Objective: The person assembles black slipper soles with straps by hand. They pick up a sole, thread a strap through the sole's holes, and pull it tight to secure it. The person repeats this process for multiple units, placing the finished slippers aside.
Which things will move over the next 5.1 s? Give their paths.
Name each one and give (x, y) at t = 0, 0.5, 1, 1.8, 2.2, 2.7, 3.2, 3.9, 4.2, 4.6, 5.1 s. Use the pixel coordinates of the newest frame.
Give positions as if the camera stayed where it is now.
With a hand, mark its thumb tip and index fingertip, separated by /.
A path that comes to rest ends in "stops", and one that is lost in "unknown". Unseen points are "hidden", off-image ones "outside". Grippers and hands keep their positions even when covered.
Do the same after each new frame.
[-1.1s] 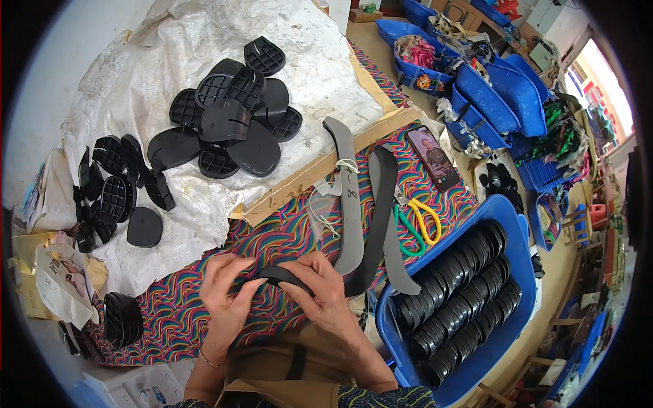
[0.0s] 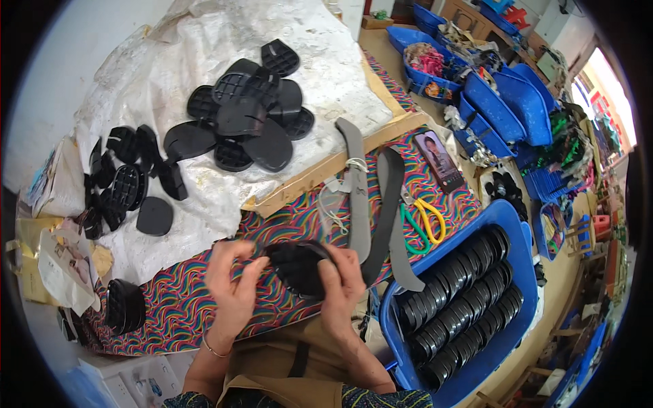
black plastic heel sole piece: (299, 267) (279, 260) (296, 262) (297, 266) (297, 269) (278, 277) (313, 255) (306, 277) (299, 286) stops
left hand: (262, 259)/(253, 246) (276, 267)/(272, 244) (283, 273)/(291, 251) (281, 277)/(292, 254) (287, 276)/(297, 254) (267, 296)/(281, 291) (278, 255)/(297, 250) (279, 256)/(284, 265) (274, 255)/(286, 267) (284, 262)/(289, 268) (280, 291)/(292, 254)
right hand: (322, 264)/(323, 248) (329, 273)/(334, 250) (315, 267)/(314, 252) (313, 274)/(315, 259) (310, 276)/(321, 275) (324, 279)/(306, 291) (350, 256)/(330, 246) (345, 272)/(328, 265) (335, 273)/(320, 271) (330, 271)/(319, 272) (338, 268)/(319, 268)

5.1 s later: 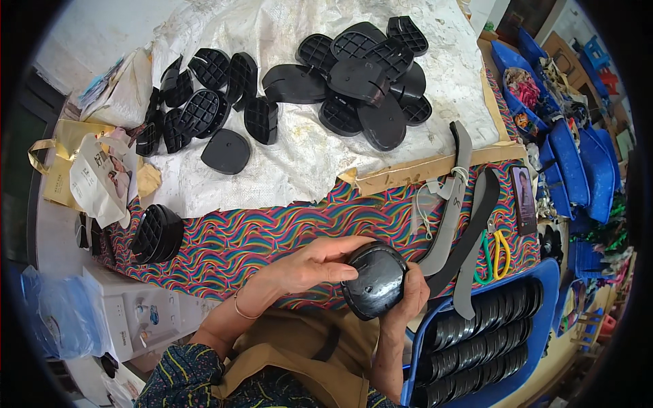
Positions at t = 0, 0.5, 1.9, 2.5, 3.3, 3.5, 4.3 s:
black plastic heel sole piece: (374, 280) (377, 263) (378, 253) (377, 259) (357, 270) (345, 266) (333, 247)
left hand: (356, 279)/(375, 242) (362, 283)/(363, 226) (379, 301)/(366, 221) (350, 248)/(357, 217) (350, 257)/(353, 221) (341, 241)/(350, 227) (303, 208)/(353, 208)
right hand: (415, 272)/(393, 264) (417, 252)/(397, 260) (416, 243)/(393, 248) (417, 255)/(395, 249) (389, 241)/(371, 244) (376, 248)/(367, 229) (357, 276)/(371, 236)

